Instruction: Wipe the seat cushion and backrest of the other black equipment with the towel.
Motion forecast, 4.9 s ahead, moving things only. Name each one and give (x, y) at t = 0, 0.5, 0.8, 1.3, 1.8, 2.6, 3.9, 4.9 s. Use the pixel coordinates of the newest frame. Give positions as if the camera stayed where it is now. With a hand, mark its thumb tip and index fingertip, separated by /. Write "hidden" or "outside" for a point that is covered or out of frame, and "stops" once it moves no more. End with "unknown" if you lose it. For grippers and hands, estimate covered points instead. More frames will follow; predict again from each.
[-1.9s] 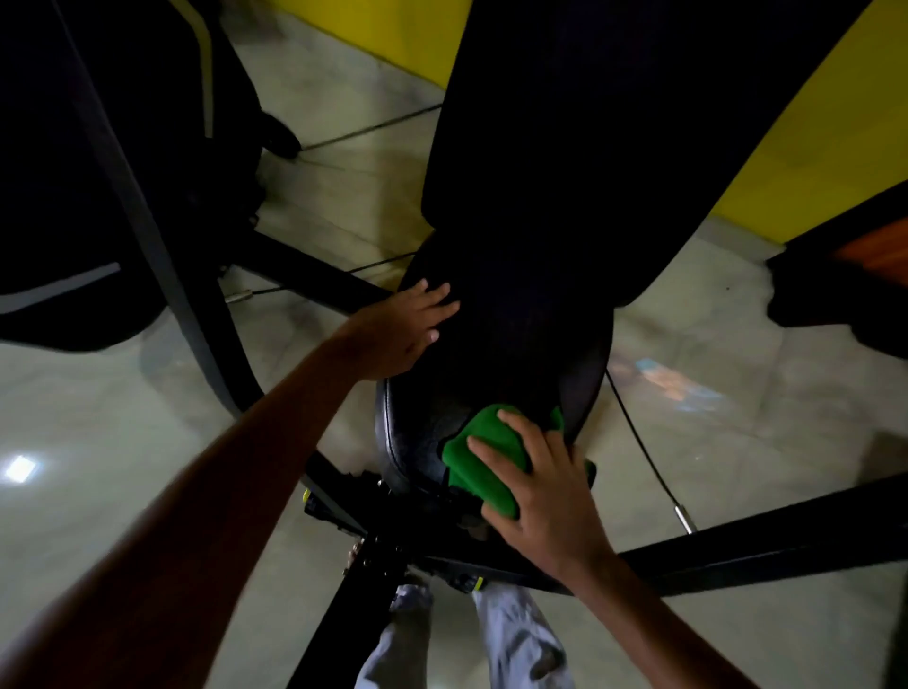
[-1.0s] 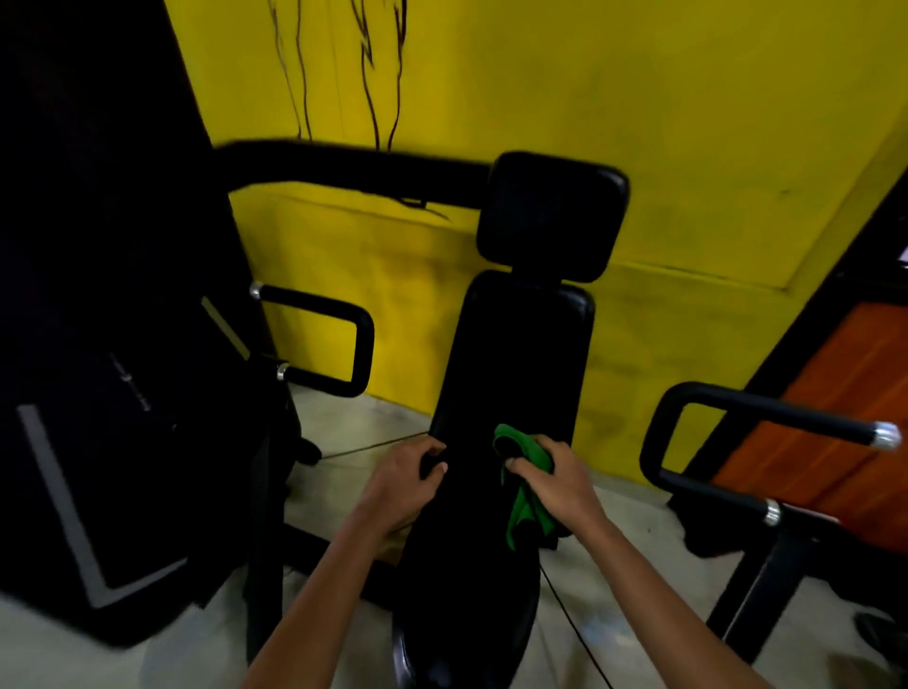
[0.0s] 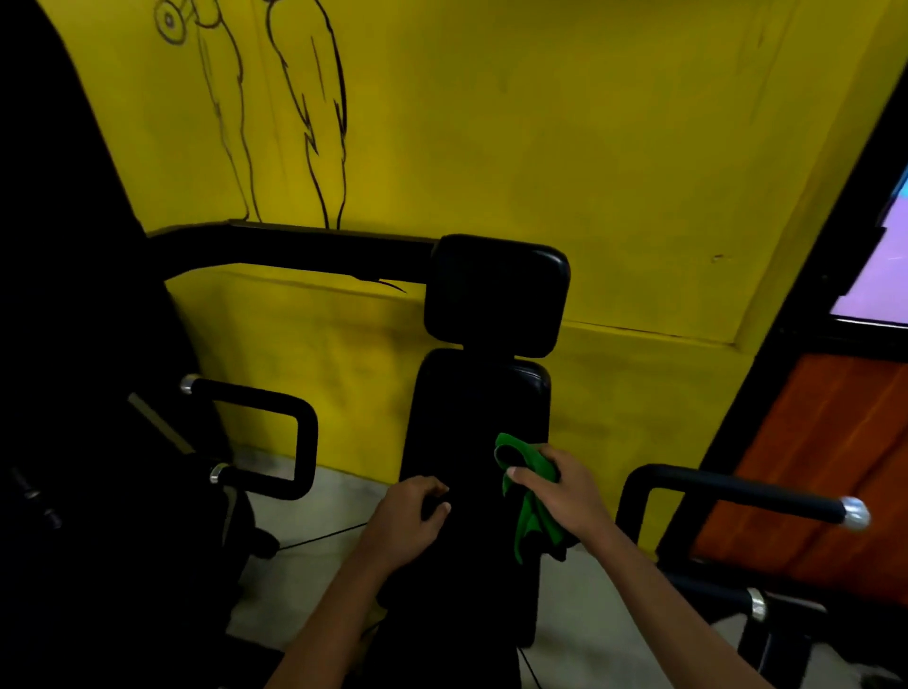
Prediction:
green towel with black trim: (531, 494) (548, 480) (549, 478) (540, 454) (503, 356) (529, 311) (511, 275) (485, 295)
left hand: (445, 499)/(450, 484) (463, 492)/(461, 475) (454, 486)/(454, 464) (446, 460)/(454, 445) (437, 347)/(442, 334) (461, 268)/(465, 239) (448, 265)/(463, 240) (440, 265)/(463, 223)
right hand: (517, 471)/(513, 454) (528, 458)/(523, 440) (530, 455)/(523, 437) (524, 435)/(516, 418) (484, 332)/(497, 320) (499, 331)/(518, 297) (492, 287)/(500, 251) (467, 315)/(474, 270)

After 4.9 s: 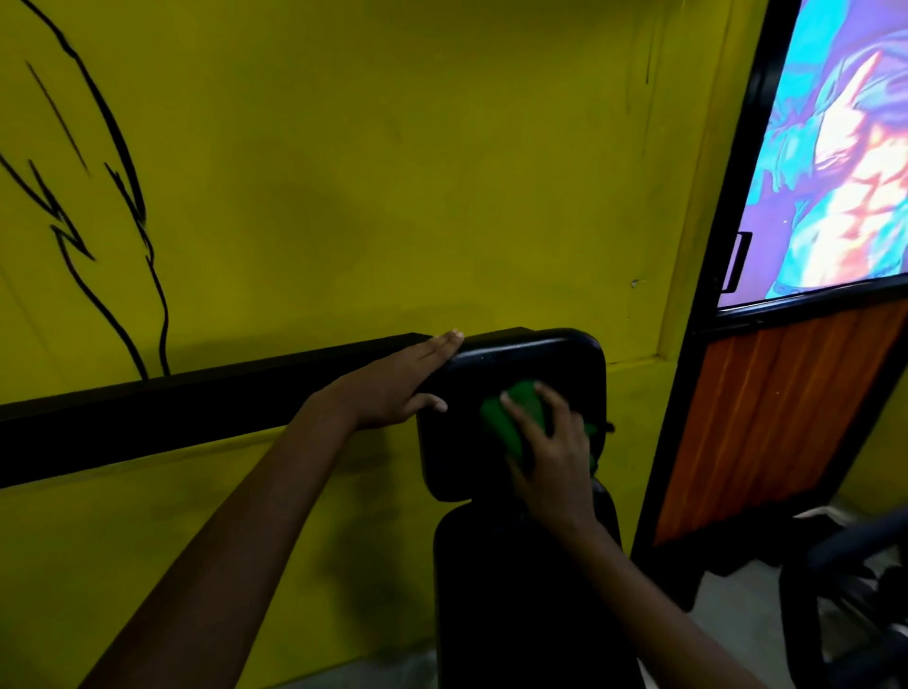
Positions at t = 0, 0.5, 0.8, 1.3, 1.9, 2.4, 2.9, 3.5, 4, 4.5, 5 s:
green towel with black trim: (528, 423) (518, 437) (507, 421) (499, 428) (495, 471) (481, 458) (479, 345) (493, 345) (584, 338) (620, 388) (614, 447)
left hand: (447, 402)/(459, 329) (447, 399)/(451, 332) (457, 524)/(438, 493) (468, 541)/(444, 500) (469, 543)/(446, 499) (478, 540)/(450, 499) (461, 470)/(408, 423) (460, 397)/(441, 339) (529, 375)/(517, 324) stops
right hand: (501, 456)/(504, 394) (494, 455)/(493, 399) (487, 444)/(482, 397) (477, 468)/(469, 423) (478, 505)/(455, 468) (465, 502)/(435, 469) (458, 355)/(451, 310) (481, 346)/(481, 314) (568, 325)/(571, 307) (609, 350)/(606, 353) (612, 408)/(605, 420)

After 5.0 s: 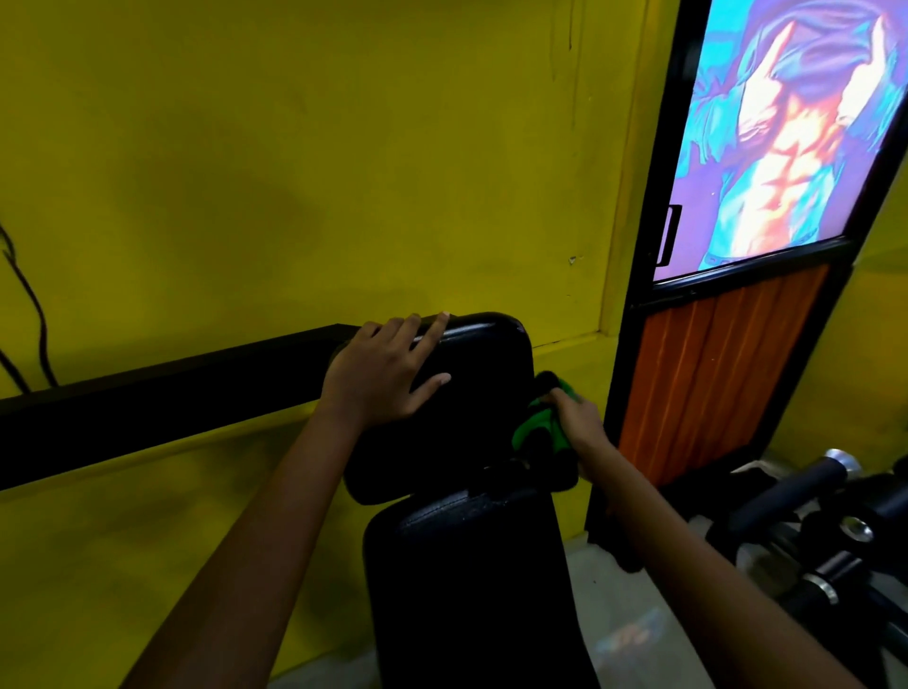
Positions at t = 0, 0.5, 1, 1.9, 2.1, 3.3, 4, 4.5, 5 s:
green towel with black trim: (545, 430) (453, 497) (440, 495) (423, 366) (368, 397) (393, 480) (528, 506) (539, 508) (542, 510)
left hand: (442, 370)/(433, 309) (441, 370)/(431, 311) (435, 372)/(430, 319) (396, 556)/(355, 527) (387, 566)/(349, 534) (392, 576)/(368, 526) (406, 563)/(383, 509) (466, 600)/(408, 512) (458, 608)/(399, 513)
right hand: (542, 392)/(536, 403) (478, 469)/(485, 467) (451, 472)/(466, 472) (405, 386)/(398, 333) (356, 431)/(330, 390) (393, 539)/(371, 516) (507, 529)/(494, 476) (516, 533)/(507, 492) (526, 528)/(507, 509)

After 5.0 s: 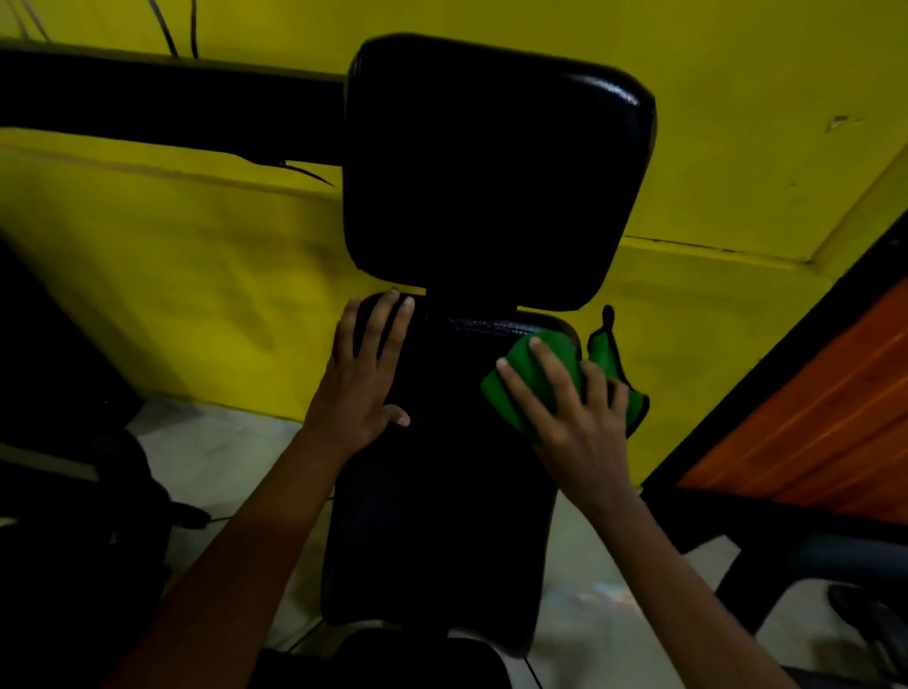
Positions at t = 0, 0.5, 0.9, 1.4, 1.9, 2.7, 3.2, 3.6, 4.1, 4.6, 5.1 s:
green towel with black trim: (553, 386) (545, 410) (541, 419) (491, 385) (457, 417) (405, 383) (386, 391) (383, 388) (431, 411) (478, 444) (520, 460)
left hand: (420, 430)/(400, 307) (418, 430)/(404, 308) (425, 429)/(404, 307) (402, 425)/(373, 322) (397, 428)/(364, 331) (365, 463)/(335, 394) (361, 492)/(337, 429) (357, 500)/(338, 445) (345, 495)/(330, 439) (377, 467)/(355, 413) (378, 472)/(360, 415)
right hand: (526, 397)/(510, 358) (513, 419)/(504, 380) (502, 418)/(515, 365) (453, 403)/(448, 363) (426, 423)/(423, 382) (377, 430)/(362, 398) (353, 420)/(340, 385) (356, 404)/(350, 371) (403, 438)/(390, 407) (453, 456)/(439, 424) (501, 472)/(480, 448)

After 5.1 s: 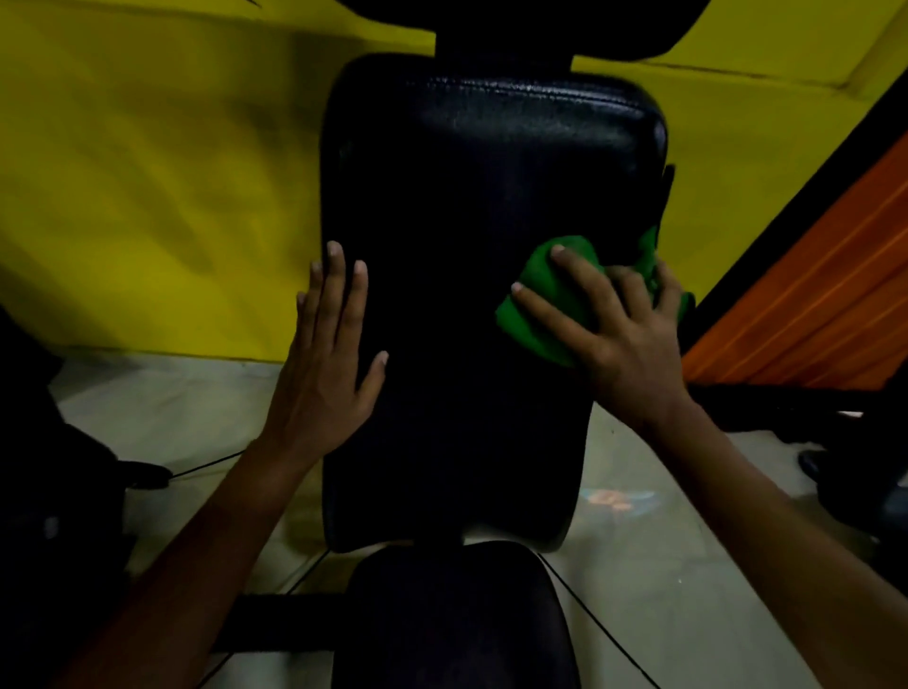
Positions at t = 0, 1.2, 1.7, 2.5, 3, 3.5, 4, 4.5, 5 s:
green towel with black trim: (579, 300) (550, 421) (546, 458) (456, 364) (423, 378) (405, 403) (385, 433) (367, 466) (381, 495)
left hand: (385, 347)/(352, 266) (400, 424)/(374, 352) (385, 453)/(366, 379) (372, 471)/(349, 400) (388, 572)/(356, 503) (373, 551)/(357, 504) (381, 563)/(364, 516) (392, 578)/(374, 539) (378, 596)/(359, 553)
right hand: (551, 322)/(523, 291) (549, 431)/(500, 433) (557, 464)/(509, 474) (434, 390)/(404, 363) (405, 409)/(369, 389) (386, 425)/(351, 412) (374, 454)/(342, 441) (363, 489)/(333, 485) (381, 517)/(364, 512)

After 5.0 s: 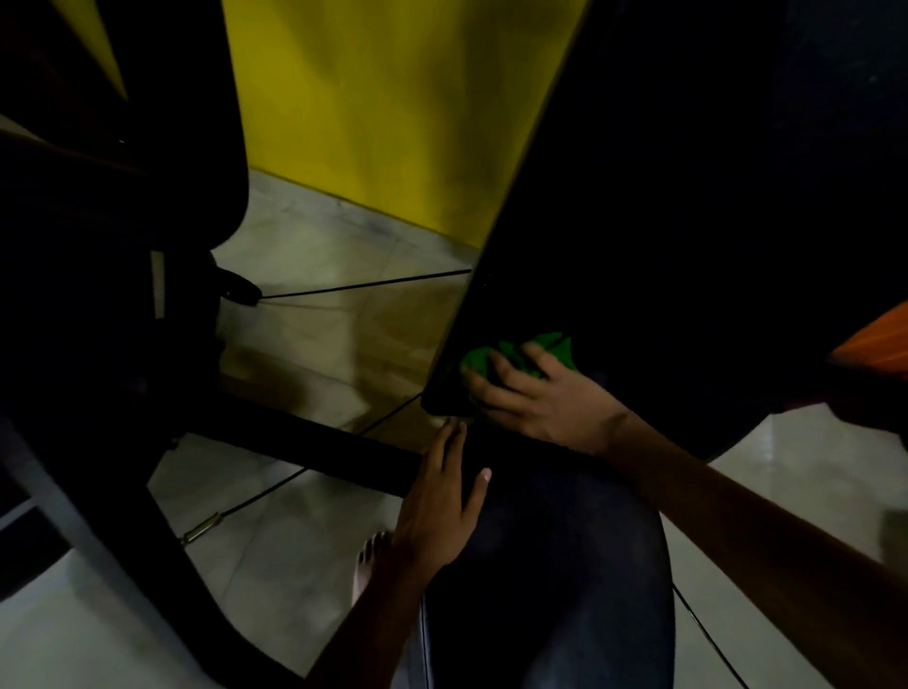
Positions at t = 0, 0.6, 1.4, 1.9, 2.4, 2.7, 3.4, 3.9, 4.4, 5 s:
green towel with black trim: (514, 367) (499, 378) (580, 398) (628, 419) (683, 422) (733, 443) outside outside outside outside
left hand: (490, 468)/(465, 419) (485, 472)/(457, 418) (486, 473)/(481, 440) (530, 491)/(519, 454) (531, 487)/(519, 447) (547, 488)/(549, 439) outside outside outside outside
right hand: (513, 389)/(487, 379) (496, 393)/(474, 384) (584, 434)/(569, 420) (633, 448)/(617, 428) (687, 430)/(644, 412) (706, 449)/(670, 426) outside outside outside outside

